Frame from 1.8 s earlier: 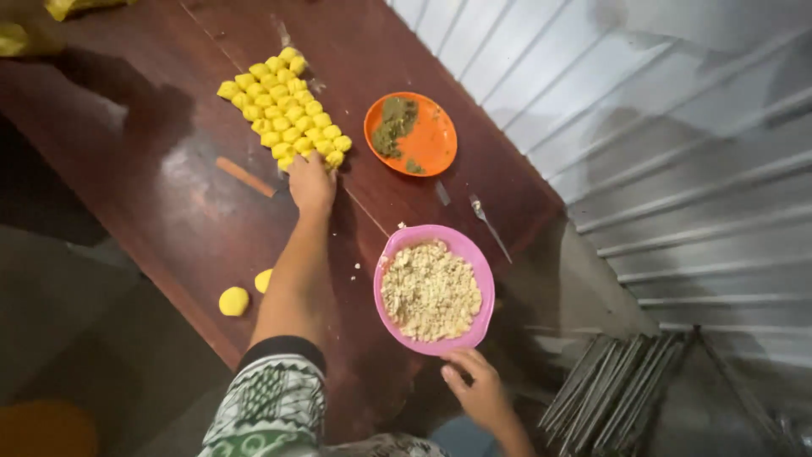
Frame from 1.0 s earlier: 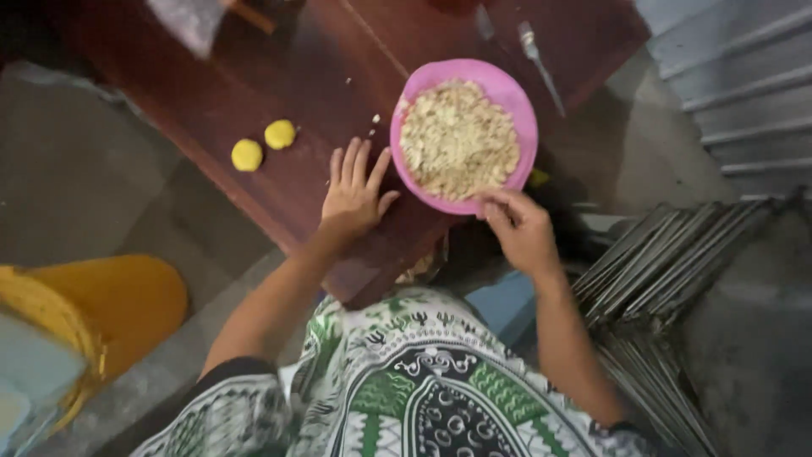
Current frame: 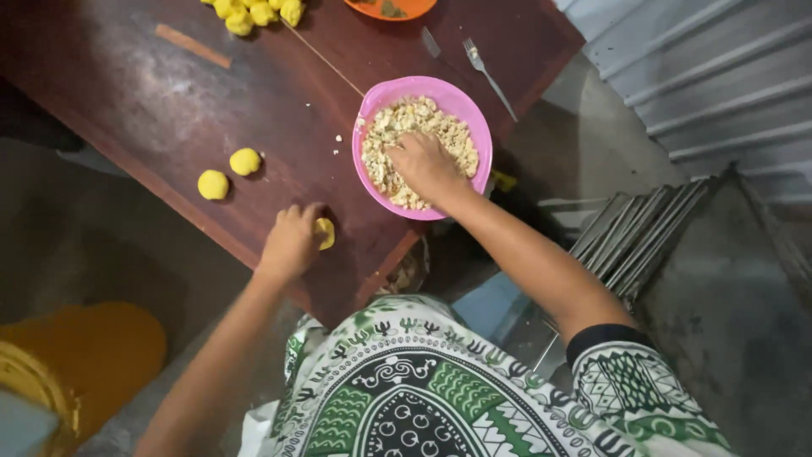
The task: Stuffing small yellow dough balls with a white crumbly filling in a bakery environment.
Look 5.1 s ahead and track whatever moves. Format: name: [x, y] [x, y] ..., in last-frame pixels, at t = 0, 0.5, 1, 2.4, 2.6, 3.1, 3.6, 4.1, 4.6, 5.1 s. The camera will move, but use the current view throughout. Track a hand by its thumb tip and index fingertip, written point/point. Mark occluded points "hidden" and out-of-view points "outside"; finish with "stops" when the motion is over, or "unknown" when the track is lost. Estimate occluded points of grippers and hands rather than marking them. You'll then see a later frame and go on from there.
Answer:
yellow dough ball: [324, 234] [323, 245] [336, 217] [406, 165] [408, 173] [404, 184] [400, 194] [432, 158] [393, 174] [356, 222]
left hand: [320, 237]/[321, 208] [314, 241]/[319, 232] [328, 213]/[334, 199] [402, 171]/[401, 144] [406, 179]/[405, 151] [399, 192]/[401, 163] [399, 191]/[396, 172] [432, 161]/[436, 141] [397, 174]/[398, 156] [358, 236]/[350, 214]
right hand: [396, 164]/[390, 155] [406, 155]/[402, 150] [399, 174]/[401, 166] [416, 178]/[410, 150] [416, 179]/[413, 161] [415, 191]/[413, 174] [412, 199]/[410, 184] [447, 166]/[445, 153] [408, 184]/[409, 171] [369, 229]/[365, 217]

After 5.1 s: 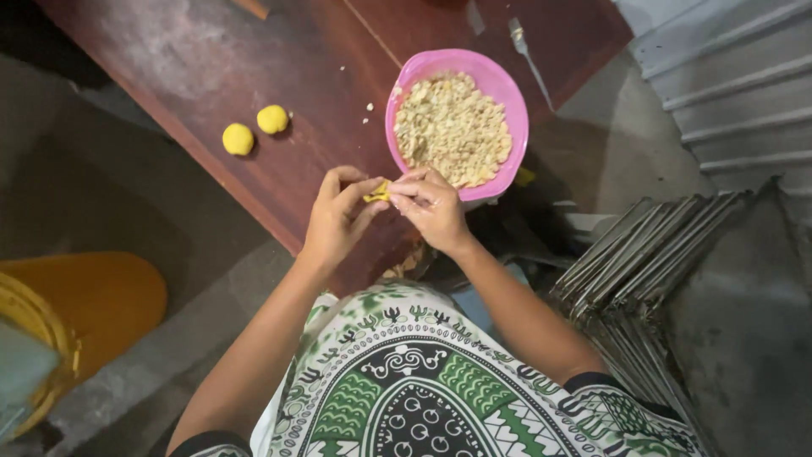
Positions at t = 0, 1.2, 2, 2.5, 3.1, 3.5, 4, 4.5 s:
yellow dough ball: [378, 192] [355, 211] hidden hidden [241, 102] stops
yellow dough ball: hidden hidden hidden outside [323, 132] [335, 168] [349, 208] [338, 202]
left hand: [384, 205]/[379, 180] [345, 220]/[348, 203] [307, 163]/[310, 147] [275, 39]/[257, 5] [312, 138]/[308, 125] [366, 169]/[353, 131] [378, 155]/[373, 122] [339, 204]/[334, 174]
right hand: [394, 199]/[392, 186] [358, 220]/[358, 208] [416, 219]/[410, 209] [423, 229]/[417, 222] [460, 234]/[454, 227] [458, 237]/[451, 228] [485, 208]/[483, 197] [416, 102]/[417, 87]

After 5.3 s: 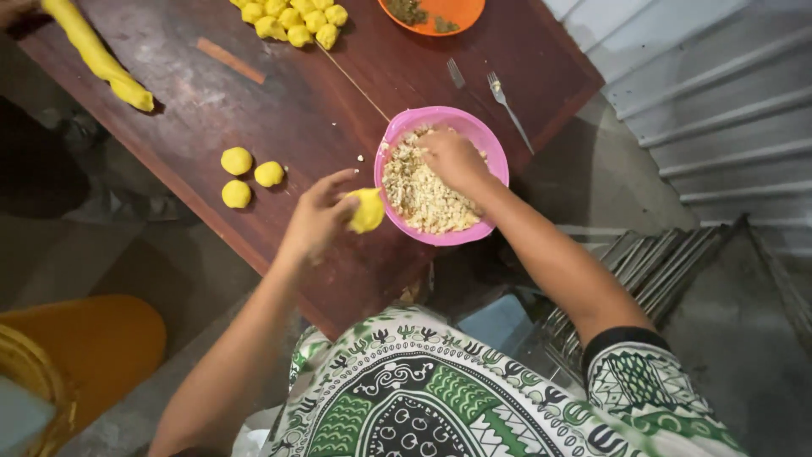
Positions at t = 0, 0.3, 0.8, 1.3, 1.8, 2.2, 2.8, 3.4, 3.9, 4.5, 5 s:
yellow dough ball: [364, 209] [411, 179] [416, 181] [426, 184] [430, 183] [416, 196] [365, 255] [354, 264] [354, 260] hidden hidden
left hand: [355, 198]/[356, 181] [395, 166]/[407, 160] [418, 180]/[416, 160] [424, 186]/[421, 160] [428, 182]/[427, 164] [415, 192]/[418, 173] [367, 268]/[364, 240] [346, 279]/[346, 244] [351, 271]/[350, 261] [328, 212]/[337, 193] [284, 62]/[278, 38]
right hand: [424, 153]/[416, 145] [420, 175]/[414, 152] [428, 186]/[427, 176] [439, 187]/[437, 166] [436, 187]/[437, 175] [428, 198]/[430, 191] [382, 258]/[380, 246] [360, 268]/[357, 246] [364, 263]/[364, 258] [420, 270]/[413, 262] [421, 268]/[415, 261]

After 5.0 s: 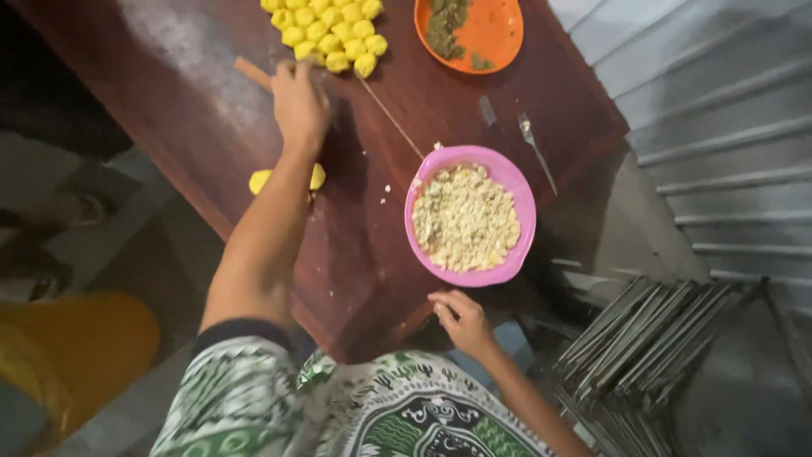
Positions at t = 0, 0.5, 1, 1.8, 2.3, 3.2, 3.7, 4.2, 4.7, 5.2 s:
yellow dough ball: hidden [339, 90] hidden hidden [343, 279] [445, 225] [457, 229] [461, 229] [458, 224] [459, 235]
left hand: [319, 91]/[315, 68] [336, 105]/[336, 92] [387, 248]/[377, 212] [377, 253]/[373, 228] [341, 274]/[336, 264] [443, 232]/[449, 209] [459, 235]/[463, 208] [461, 242]/[463, 207] [459, 229]/[460, 208] [459, 236]/[462, 217]
right hand: [438, 305]/[433, 297] [458, 303]/[454, 294] [453, 310]/[447, 300] [423, 246]/[424, 217] [428, 222]/[427, 220] [454, 245]/[451, 225] [474, 235]/[467, 221] [478, 230]/[470, 219] [473, 239]/[472, 230] [477, 236]/[469, 218]

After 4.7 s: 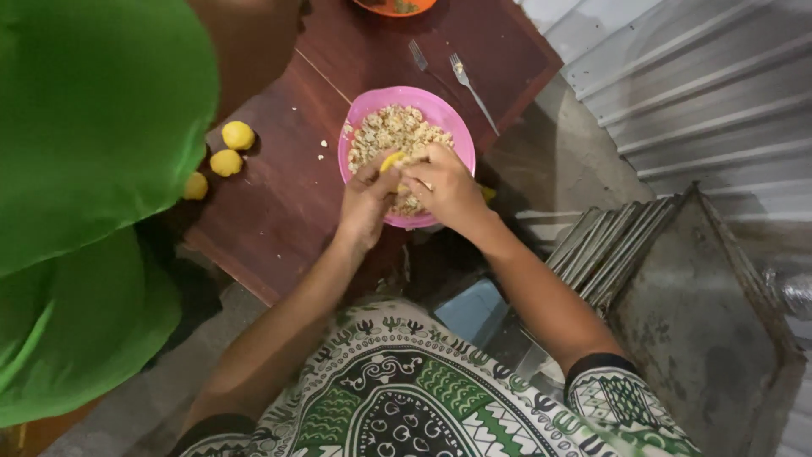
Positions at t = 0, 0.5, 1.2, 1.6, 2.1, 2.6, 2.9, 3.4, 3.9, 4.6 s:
yellow dough ball: [395, 165] [397, 178] [396, 184] [388, 197] [347, 243] [325, 248] [326, 245] [324, 248] [299, 219] [262, 176]
left hand: [396, 170]/[397, 152] [396, 178]/[399, 160] [398, 183]/[401, 162] [381, 212]/[382, 171] [338, 249]/[338, 231] [325, 263]/[311, 232] [322, 256]/[314, 244] [319, 247]/[307, 227] [287, 199]/[274, 169] [293, 60]/[286, 48]
right hand: [410, 178]/[407, 167] [414, 175]/[406, 160] [407, 193]/[403, 173] [395, 215]/[389, 190] [352, 248]/[349, 234] [332, 254]/[329, 239] [333, 251]/[331, 243] [341, 253]/[337, 242] [378, 251]/[372, 244] [435, 272]/[430, 264]

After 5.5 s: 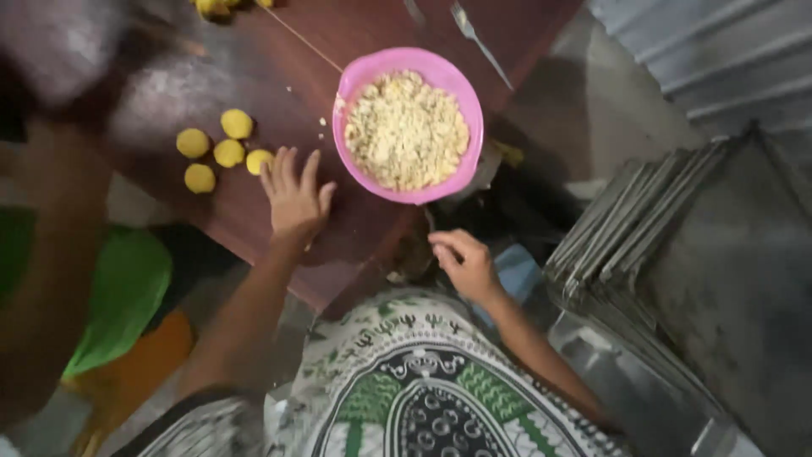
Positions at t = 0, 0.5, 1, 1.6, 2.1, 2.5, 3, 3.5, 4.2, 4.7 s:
yellow dough ball: [308, 244] [304, 247] [299, 249] [371, 147] [372, 153] [383, 159] [372, 154] [354, 216] [330, 241] [333, 236]
left hand: [329, 183]/[310, 151] [323, 219]/[313, 193] [300, 243]/[287, 229] [360, 143]/[370, 129] [373, 151]/[372, 129] [379, 159]/[382, 139] [369, 174]/[368, 130] [348, 220]/[342, 199] [331, 250]/[327, 236] [327, 238]/[316, 233]
right hand: [438, 250]/[433, 241] [382, 177]/[372, 160] [386, 163]/[388, 162] [382, 158]/[372, 126] [400, 148]/[400, 122] [389, 160]/[388, 148] [380, 182]/[372, 141] [361, 212]/[354, 200] [341, 242]/[336, 235] [339, 232]/[351, 227]

